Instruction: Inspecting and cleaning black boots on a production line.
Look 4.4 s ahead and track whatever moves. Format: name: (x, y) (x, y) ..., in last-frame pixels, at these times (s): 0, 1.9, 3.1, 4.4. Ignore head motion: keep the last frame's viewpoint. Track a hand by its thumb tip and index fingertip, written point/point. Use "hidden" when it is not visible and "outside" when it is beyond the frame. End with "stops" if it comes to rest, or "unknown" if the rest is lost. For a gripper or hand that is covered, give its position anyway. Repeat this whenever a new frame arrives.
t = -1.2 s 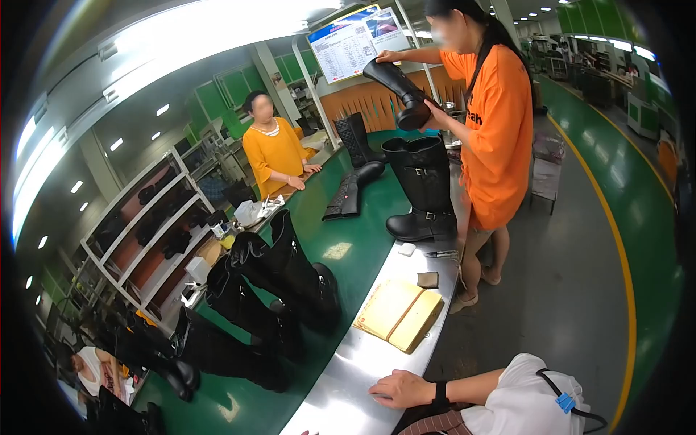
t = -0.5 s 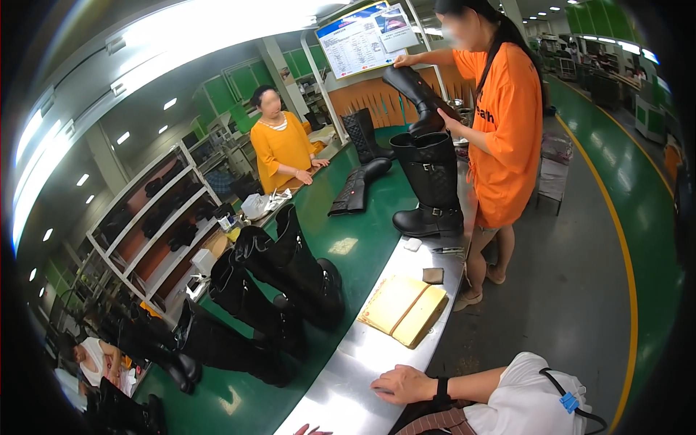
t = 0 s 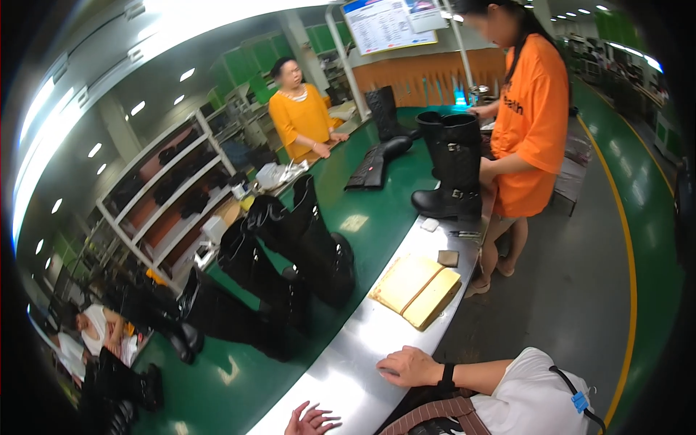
black tall boot with buckles: (234, 318) (234, 318) (229, 287) (161, 405)
black tall boot with buckles: (261, 274) (261, 274) (256, 276) (172, 389)
left hand: (297, 413)/(310, 402) (294, 407)/(298, 402) (277, 296)/(256, 301) (177, 403)/(177, 414)

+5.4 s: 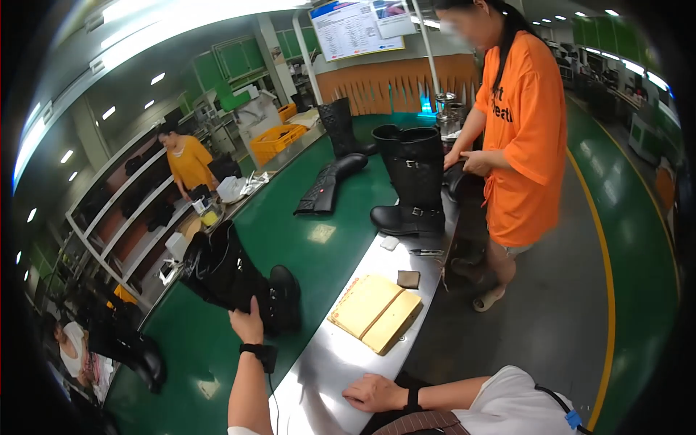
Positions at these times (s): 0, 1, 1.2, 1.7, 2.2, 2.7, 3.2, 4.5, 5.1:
black quilted tall boot: (220, 287) (235, 409) (236, 415) (225, 426) (224, 423) (226, 398) (212, 386) (228, 414) (229, 406)
black quilted tall boot: (248, 278) (289, 337) (298, 336) (310, 339) stops
left hand: (253, 297)/(241, 299) outside/(256, 419) outside/(254, 422) outside outside/(149, 433) outside/(237, 434) outside/(304, 429) (304, 434)/(285, 427) outside
right hand: (349, 397)/(351, 397) (329, 370)/(322, 346) (334, 369)/(328, 343) (366, 392)/(372, 367) (318, 417)/(312, 403) (303, 419)/(306, 413) (303, 419)/(303, 416) (303, 434)/(304, 430) (309, 418)/(319, 418)

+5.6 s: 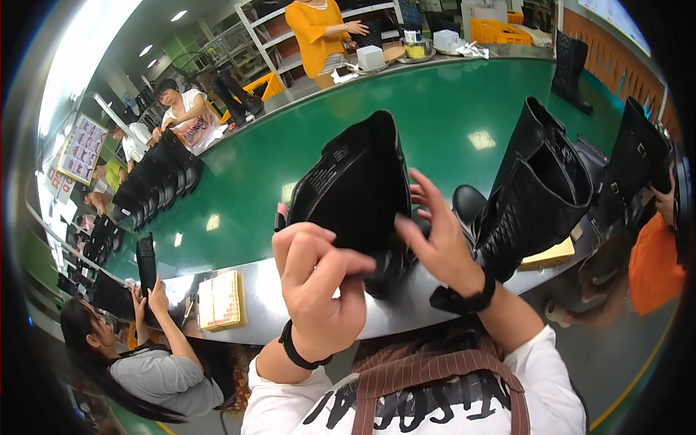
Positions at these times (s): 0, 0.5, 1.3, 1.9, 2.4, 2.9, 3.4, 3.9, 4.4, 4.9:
black quilted tall boot: (357, 207) (357, 205) (348, 213) (355, 210) (271, 214) (253, 242) stops
black quilted tall boot: (522, 198) (522, 198) (522, 198) (522, 198) (522, 198) (522, 198) (524, 187) (478, 194) (476, 211) (478, 191)
left hand: (348, 285)/(360, 264) (353, 283)/(233, 267) (390, 280)/(374, 261) (398, 280)/(382, 259) (359, 267)/(339, 246) (313, 285)/(282, 276) (331, 306)/(310, 295) (474, 260)/(436, 201) (414, 209)/(440, 207) (432, 217)/(436, 197)
right hand: (411, 215)/(419, 176) (429, 212)/(426, 202) (396, 259)/(400, 277) (415, 223)/(407, 255) (446, 297)/(442, 295) (522, 276)/(544, 249) (506, 240)/(509, 224) (540, 236)/(586, 173) (561, 274)/(550, 271) (518, 203)/(562, 153)

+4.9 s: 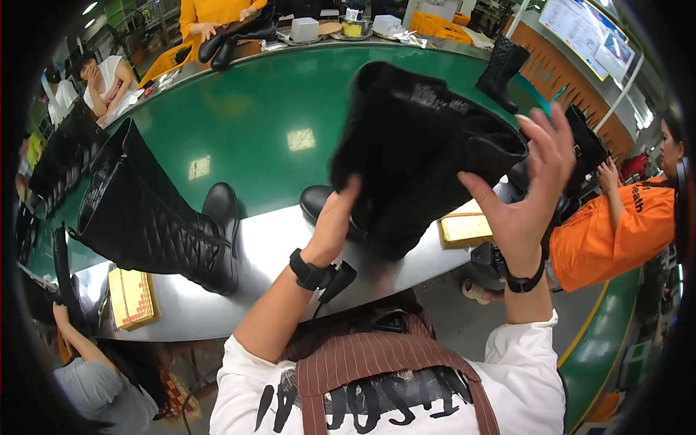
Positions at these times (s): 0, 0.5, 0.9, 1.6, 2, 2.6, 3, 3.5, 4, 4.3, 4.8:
black quilted tall boot: (413, 163) (425, 158) (401, 160) (390, 152) (401, 157) (423, 176) (409, 192) (386, 174) (374, 194) (365, 196) (359, 189)
left hand: (362, 188)/(362, 169) (346, 236)/(348, 188) (350, 238)/(342, 196) (349, 244)/(341, 200) (353, 244)/(345, 200) (356, 276)/(360, 229) (332, 236)/(301, 196) (315, 224)/(321, 212) (307, 229)/(306, 220) (304, 220)/(303, 212) (291, 255)/(287, 246)
right hand: (469, 175)/(525, 131) (371, 260)/(372, 249) (375, 234)/(374, 247) (410, 186)/(392, 205) (475, 134)/(445, 143) (420, 250)/(409, 220) (413, 220)/(402, 215) (388, 224)/(380, 202) (429, 174)/(417, 167) (362, 238)/(351, 218) (347, 221)/(341, 210)

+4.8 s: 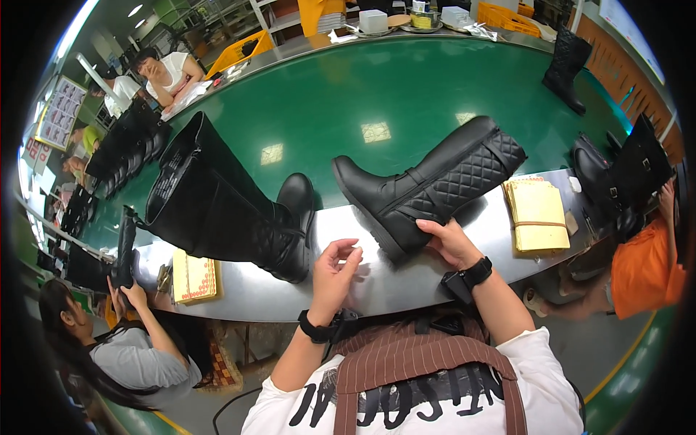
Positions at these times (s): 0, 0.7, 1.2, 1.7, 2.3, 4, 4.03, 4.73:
black quilted tall boot: (231, 212) (231, 212) (231, 212) (255, 188) (245, 198) (265, 174) (263, 168) (294, 167)
black quilted tall boot: (433, 190) (424, 187) (426, 188) (422, 190) hidden (437, 152) (438, 148) (431, 153)
left hand: (360, 252)/(358, 242) (421, 241)/(411, 219) (293, 258)/(243, 252) (314, 263)/(277, 232) (307, 272)/(277, 237) (295, 189)/(314, 181) (291, 181)/(314, 173) (329, 184)/(345, 176)
right hand: (419, 221)/(414, 209) (435, 217)/(422, 208) (444, 204)/(425, 201) (450, 197)/(426, 198) unknown

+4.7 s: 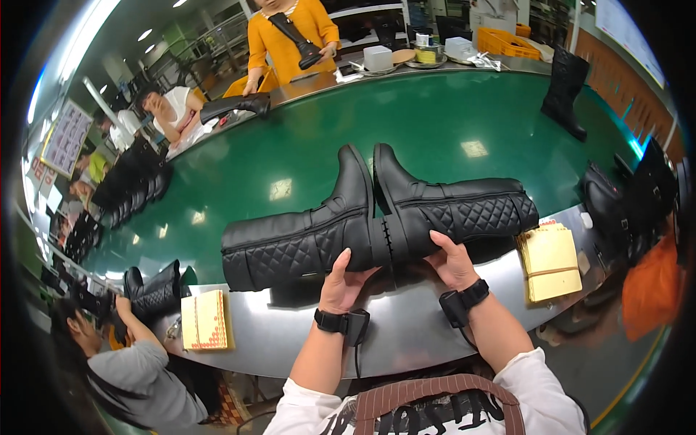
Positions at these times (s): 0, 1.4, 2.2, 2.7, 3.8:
black quilted tall boot: (308, 239) (303, 237) (449, 274) (443, 285) (342, 164)
black quilted tall boot: (448, 212) (464, 209) (541, 256) (536, 272) (413, 155)
left hand: (344, 249)/(360, 237) (353, 260)/(363, 241) (368, 257)/(374, 238) (358, 254)/(368, 231) (328, 244)/(349, 232)
right hand: (433, 234)/(425, 225) (434, 243)/(426, 229) (409, 186)/(384, 178) (457, 221)/(431, 216) (456, 219)/(436, 213)

